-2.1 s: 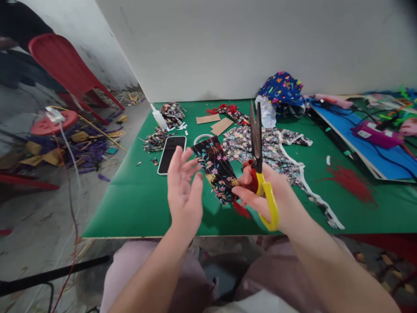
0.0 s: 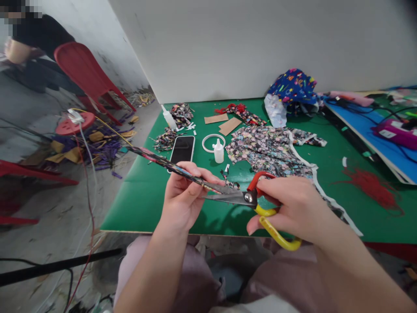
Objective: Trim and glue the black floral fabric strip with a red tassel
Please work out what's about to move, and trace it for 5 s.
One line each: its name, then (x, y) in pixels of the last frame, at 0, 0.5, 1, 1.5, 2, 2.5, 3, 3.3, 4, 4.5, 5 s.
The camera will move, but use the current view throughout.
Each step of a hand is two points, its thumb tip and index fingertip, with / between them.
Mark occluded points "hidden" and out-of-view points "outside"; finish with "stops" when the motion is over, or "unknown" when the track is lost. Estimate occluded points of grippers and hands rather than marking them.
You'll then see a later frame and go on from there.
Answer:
black floral fabric strip with red tassel: (181, 171) (181, 172) (182, 171) (189, 171) (193, 173) (193, 173) (193, 174) (193, 175) (198, 172) (203, 174) (203, 175)
scissors with red and yellow handles: (250, 198) (250, 198) (256, 186) (249, 196) (247, 197) (247, 197) (247, 198) (247, 198) (247, 192) (246, 193) (245, 196)
left hand: (204, 184)/(199, 176) (206, 185)/(199, 178) (204, 183)/(199, 176) (209, 184)/(205, 177) (215, 187)/(212, 181) (215, 187)/(212, 181) (214, 187)/(212, 180) (214, 187)/(212, 180) (214, 185)/(209, 176) (219, 189)/(214, 181) (222, 190)/(217, 182)
right hand: (242, 231)/(270, 206) (242, 219)/(272, 207) (246, 241)/(264, 199) (241, 232)/(264, 204) (238, 230)/(269, 208) (238, 233)/(273, 207) (240, 231)/(271, 209) (240, 228)/(269, 208) (241, 240)/(258, 200) (239, 232)/(258, 201) (236, 230)/(258, 204)

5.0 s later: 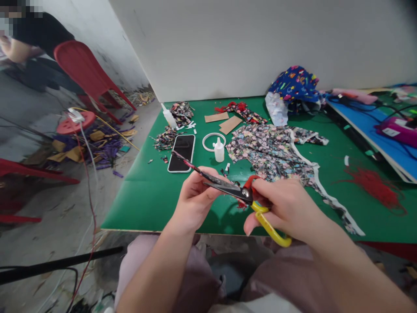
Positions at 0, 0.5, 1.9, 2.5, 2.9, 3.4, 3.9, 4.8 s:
left hand: (222, 189)/(217, 181) (223, 188)/(218, 182) (227, 192)/(222, 181) stops
right hand: (237, 230)/(259, 203) (237, 226)/(262, 206) (240, 237)/(260, 199) (239, 234)/(260, 198) (239, 233)/(263, 199) (239, 229)/(262, 201) (240, 250)/(257, 200) (240, 227)/(259, 198)

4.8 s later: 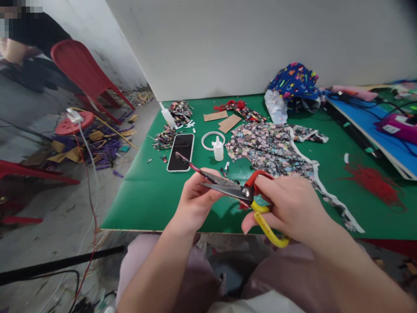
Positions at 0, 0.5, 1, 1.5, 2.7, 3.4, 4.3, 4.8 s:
black floral fabric strip with red tassel: (205, 176) (205, 177) (215, 192) (233, 173) (185, 171) (187, 167) (189, 165) (190, 164)
scissors with red and yellow handles: (248, 193) (247, 193) (283, 158) (265, 165) (255, 178) stops
left hand: (226, 192)/(220, 183) (226, 193)/(222, 184) (215, 183)/(220, 178) (221, 175)/(222, 176) (208, 182)/(211, 190) (210, 179)/(212, 189) (210, 178)/(214, 189) (211, 178)/(216, 187)
right hand: (239, 226)/(258, 196) (239, 226)/(261, 200) (271, 173)/(265, 182) (249, 183)/(260, 182) (261, 185)/(271, 175) (262, 184)/(268, 174) (259, 186)/(268, 175) (264, 184)/(270, 176)

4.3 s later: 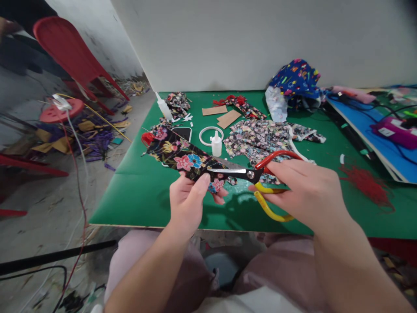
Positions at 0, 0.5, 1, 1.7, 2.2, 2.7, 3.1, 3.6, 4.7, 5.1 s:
black floral fabric strip with red tassel: (186, 159) (187, 158) (187, 159) (171, 165) (175, 164) (186, 165) (193, 166) (199, 166) (200, 166) (191, 161)
scissors with red and yellow handles: (251, 175) (252, 174) (266, 166) (261, 178) (259, 179) (257, 176) (257, 175) (256, 174) (255, 174) (276, 162)
left hand: (208, 174)/(212, 185) (209, 174)/(214, 183) (209, 172)/(211, 179) (198, 178)/(200, 171) (202, 180)/(207, 183) unknown
right hand: (258, 184)/(268, 173) (263, 181)/(269, 174) (257, 183)/(272, 171) (255, 192)/(269, 173) (255, 190)/(269, 175) (258, 183)/(273, 176) (260, 181)/(272, 178) (259, 181)/(273, 179) (252, 184)/(276, 184) (252, 201)/(265, 165)

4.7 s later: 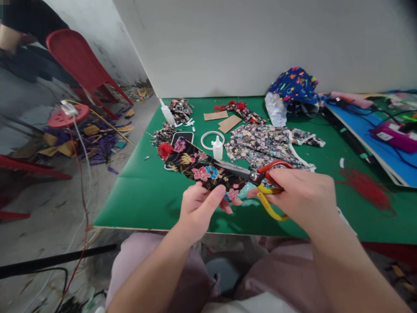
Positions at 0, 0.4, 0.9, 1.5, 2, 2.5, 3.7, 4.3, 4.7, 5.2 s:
black floral fabric strip with red tassel: (202, 170) (194, 165) (188, 187) (172, 203) (153, 151) (187, 159) (202, 164) (209, 165) (216, 168) (218, 185)
scissors with red and yellow handles: (255, 177) (273, 167) (262, 163) (256, 173) stops
glue bottle with yellow label: (218, 150) (218, 150) (218, 150) (218, 150) (214, 146) (277, 141) (290, 151) (303, 152) (305, 153) (306, 154)
left hand: (222, 188)/(232, 209) (212, 184)/(222, 193) (220, 196)/(231, 190) (218, 199)/(221, 192) (180, 156)/(180, 159) (210, 165)/(208, 169) (227, 174)/(224, 176) (231, 179)/(229, 182) (238, 184)/(234, 178) (251, 193)/(247, 189)
right hand: (253, 187)/(276, 188) (252, 204)/(265, 169) (256, 179)/(262, 174) (259, 169)/(259, 162) (213, 152)/(215, 146) (278, 153)/(278, 137) (281, 154)/(272, 140) (324, 116)/(299, 148) (319, 119)/(299, 150) (325, 120)/(295, 151)

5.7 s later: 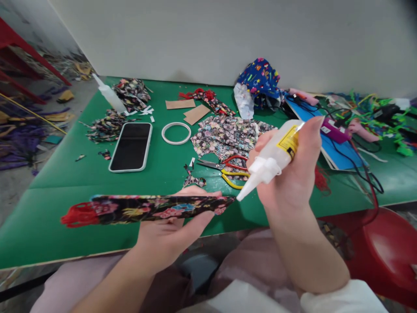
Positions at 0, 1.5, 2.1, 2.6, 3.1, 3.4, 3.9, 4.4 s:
black floral fabric strip with red tassel: (163, 207) (158, 213) (158, 211) (157, 212) (154, 213) (152, 214) stops
left hand: (213, 206)/(224, 205) (211, 215)/(226, 199) (210, 217)/(227, 201) (207, 216)/(227, 201) (207, 215)/(229, 200) (208, 214)/(230, 201) stops
right hand: (319, 112)/(263, 150) (322, 114)/(263, 155) (333, 120)/(263, 155) (335, 119)/(263, 156) (318, 117)/(257, 152) (314, 116)/(255, 151) (327, 116)/(256, 152) (314, 115)/(257, 152)

